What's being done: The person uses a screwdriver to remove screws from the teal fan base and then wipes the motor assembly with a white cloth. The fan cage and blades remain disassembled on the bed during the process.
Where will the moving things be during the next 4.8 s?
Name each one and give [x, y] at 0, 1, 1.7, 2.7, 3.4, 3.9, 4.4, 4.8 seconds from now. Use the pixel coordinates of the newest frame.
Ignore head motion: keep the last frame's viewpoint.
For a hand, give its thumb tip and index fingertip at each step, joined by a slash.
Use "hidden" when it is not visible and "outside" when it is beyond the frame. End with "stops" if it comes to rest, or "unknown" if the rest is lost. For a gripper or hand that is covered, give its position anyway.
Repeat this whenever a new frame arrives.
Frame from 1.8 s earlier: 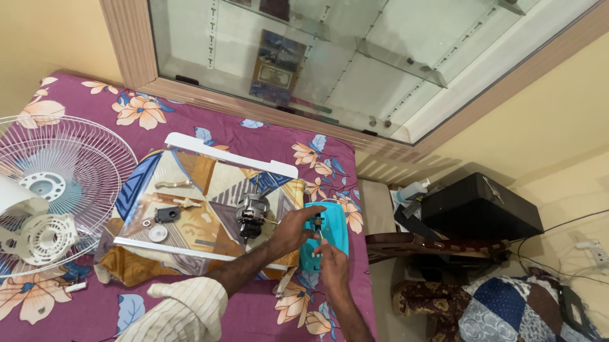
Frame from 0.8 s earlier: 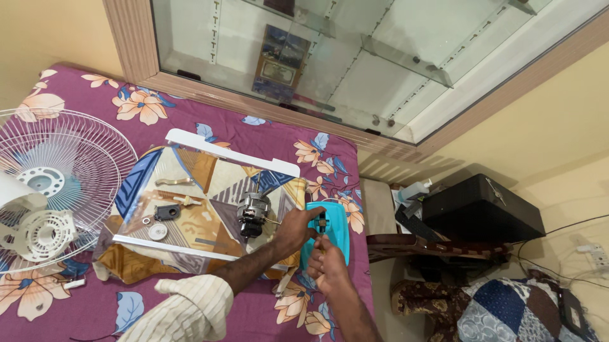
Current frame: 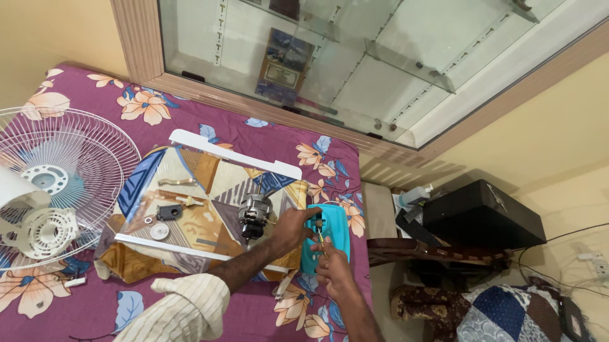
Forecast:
teal fan base: [330, 234] [332, 236] [324, 239] [353, 232] [357, 226] stops
yellow-handled screwdriver: [323, 244] [319, 243] [347, 229] hidden hidden hidden hidden hidden
white plastic neck bracket: hidden hidden [305, 216] [291, 206] hidden hidden hidden hidden
left hand: [316, 233]/[321, 210] [316, 234]/[321, 208] [310, 232]/[313, 205] [294, 229]/[296, 207] [296, 231]/[293, 211] [297, 215]/[289, 202] [299, 215]/[299, 211] [298, 216]/[295, 210]
right hand: [328, 238]/[314, 250] [324, 239]/[314, 246] [321, 242]/[340, 226] [321, 233]/[330, 210] [324, 229]/[330, 203] stops

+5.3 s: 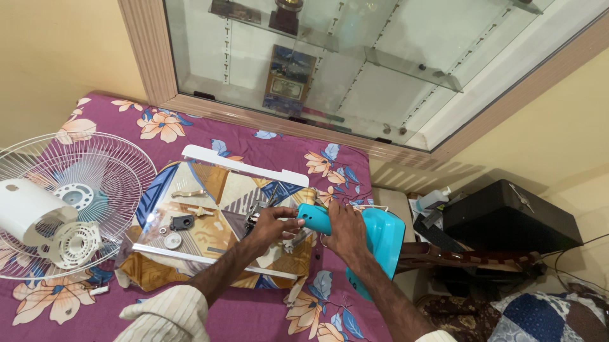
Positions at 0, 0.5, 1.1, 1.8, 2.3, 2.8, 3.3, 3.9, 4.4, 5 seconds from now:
teal fan base: [362, 233] [362, 234] [345, 242] [339, 245] [340, 243] [340, 243] [342, 245] [355, 244] [353, 235] [349, 232]
metal fan motor: [256, 219] [256, 219] [256, 219] [256, 219] [256, 219] [256, 219] [256, 219] [264, 220] [269, 218] [255, 217]
left hand: [300, 223]/[299, 218] [302, 222]/[302, 217] [314, 230]/[317, 227] [317, 231]/[318, 231] [314, 233]/[318, 220] [315, 230]/[313, 221] [307, 224]/[307, 224] [280, 214]/[279, 206] [275, 233]/[262, 204] [256, 233]/[242, 209]
right hand: [326, 238]/[331, 211] [327, 240]/[332, 211] [324, 242]/[335, 216] [322, 248]/[330, 223] [326, 244]/[339, 222] [324, 244]/[335, 222] [322, 244]/[331, 219] [327, 243]/[338, 217] [328, 240]/[335, 215] [326, 236]/[332, 203]

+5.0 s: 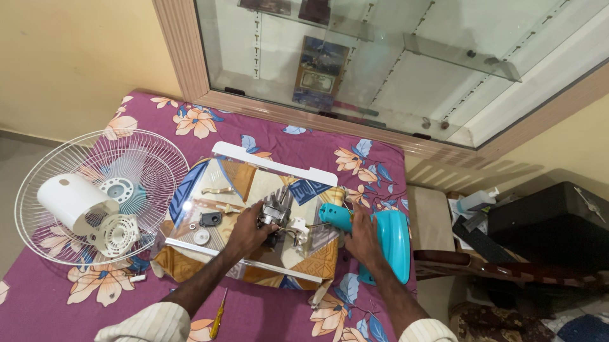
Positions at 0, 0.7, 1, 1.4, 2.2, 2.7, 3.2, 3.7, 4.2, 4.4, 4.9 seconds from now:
yellow-handled screwdriver: hidden [352, 238] [351, 242] [348, 243] [335, 229] [318, 221] [318, 217] [321, 216] [336, 208] [332, 201] [329, 193]
white plastic neck bracket: [299, 228] [299, 228] [299, 228] [299, 228] [299, 228] [305, 227] [305, 222] [306, 221] [319, 222] stops
left hand: [276, 227]/[264, 203] [268, 229]/[254, 211] [265, 229]/[254, 221] [261, 236]/[245, 229] [286, 231]/[272, 216] [285, 225]/[270, 200] [281, 218]/[264, 197] [278, 214]/[258, 198] [278, 213]/[256, 199] [285, 216]/[265, 202] [308, 232]/[306, 218]
right hand: [348, 235]/[355, 201] [347, 248]/[351, 227] [351, 256]/[355, 241] [345, 258]/[351, 245] [329, 244]/[336, 235] [304, 239]/[317, 223] [305, 237]/[314, 221] [305, 232]/[317, 223] [318, 224]/[331, 215] [317, 216]/[327, 208] [321, 205]/[323, 203]

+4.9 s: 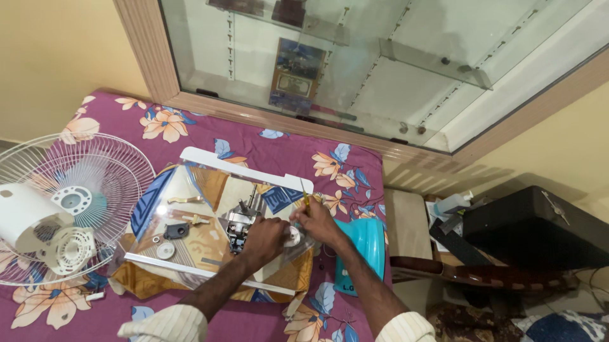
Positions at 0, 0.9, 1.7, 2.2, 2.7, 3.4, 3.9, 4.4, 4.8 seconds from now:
teal fan base: [358, 249] [355, 246] [356, 248] [355, 249] [355, 270] [344, 273] [339, 279] stops
white plastic neck bracket: [292, 236] [293, 241] [290, 232] [288, 234] [291, 231] [290, 221] [290, 231] [290, 241] [285, 241]
left hand: [285, 242]/[283, 226] [278, 248]/[285, 227] [285, 247]/[285, 217] [282, 250]/[287, 213] [288, 246]/[285, 205] [291, 221]/[284, 220] [285, 212]/[270, 240] [282, 248]/[282, 214] [279, 255]/[286, 231]
right hand: [298, 213]/[300, 211] [317, 243]/[322, 216] [317, 252]/[321, 226] [317, 254]/[318, 230] [315, 258]/[316, 226] [314, 252]/[323, 231] [311, 263]/[316, 230] [316, 257]/[323, 232] [315, 258]/[323, 234]

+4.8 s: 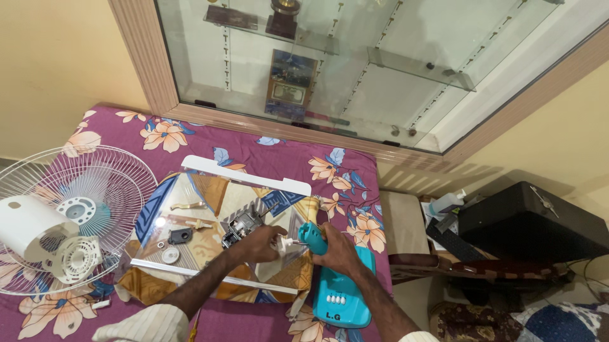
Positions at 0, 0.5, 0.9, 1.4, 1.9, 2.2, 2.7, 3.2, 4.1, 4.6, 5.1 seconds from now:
teal fan base: [339, 275] [340, 272] [341, 270] [342, 264] [341, 266] [339, 266] [341, 265] [341, 267] [338, 264] [343, 247] [341, 246]
white plastic neck bracket: [285, 244] [285, 234] [285, 230] [291, 233] [290, 232] [287, 232] [289, 234] [286, 236] [284, 242] [279, 237] [278, 236]
left hand: [279, 257]/[285, 235] [270, 240]/[284, 228] [270, 240]/[277, 228] [280, 251]/[290, 227] [277, 245]/[293, 218] [281, 245]/[291, 229] [280, 248]/[295, 222] [280, 252]/[279, 215] [285, 258]/[288, 225] [282, 254]/[283, 223] [287, 252]/[284, 222]
right hand: [315, 259]/[321, 236] [314, 258]/[319, 231] [314, 257]/[319, 231] [311, 256]/[318, 230] [305, 250]/[316, 234] [297, 250]/[312, 235] [302, 250]/[314, 235] [299, 251]/[314, 237] [303, 262]/[306, 233] [304, 254]/[301, 229] [301, 252]/[299, 229]

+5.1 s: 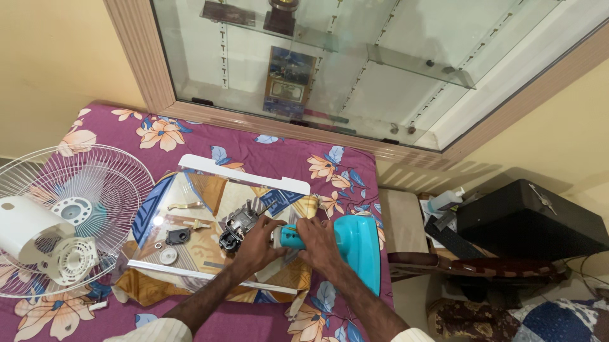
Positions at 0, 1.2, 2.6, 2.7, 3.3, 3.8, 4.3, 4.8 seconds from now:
yellow-handled screwdriver: hidden hidden hidden hidden hidden [317, 227] [289, 245] [243, 254]
left hand: [287, 253]/[283, 223] [286, 252]/[282, 226] [261, 241]/[272, 225] [256, 240]/[266, 225] [238, 253]/[247, 238] [231, 260]/[239, 251] [229, 279]/[230, 269] [193, 275]/[192, 266]
right hand: [301, 253]/[299, 229] [299, 253]/[297, 230] [302, 253]/[301, 223] [303, 252]/[303, 222] [304, 250]/[305, 218] [316, 242]/[312, 222] [274, 253]/[288, 248] [234, 257]/[244, 256]

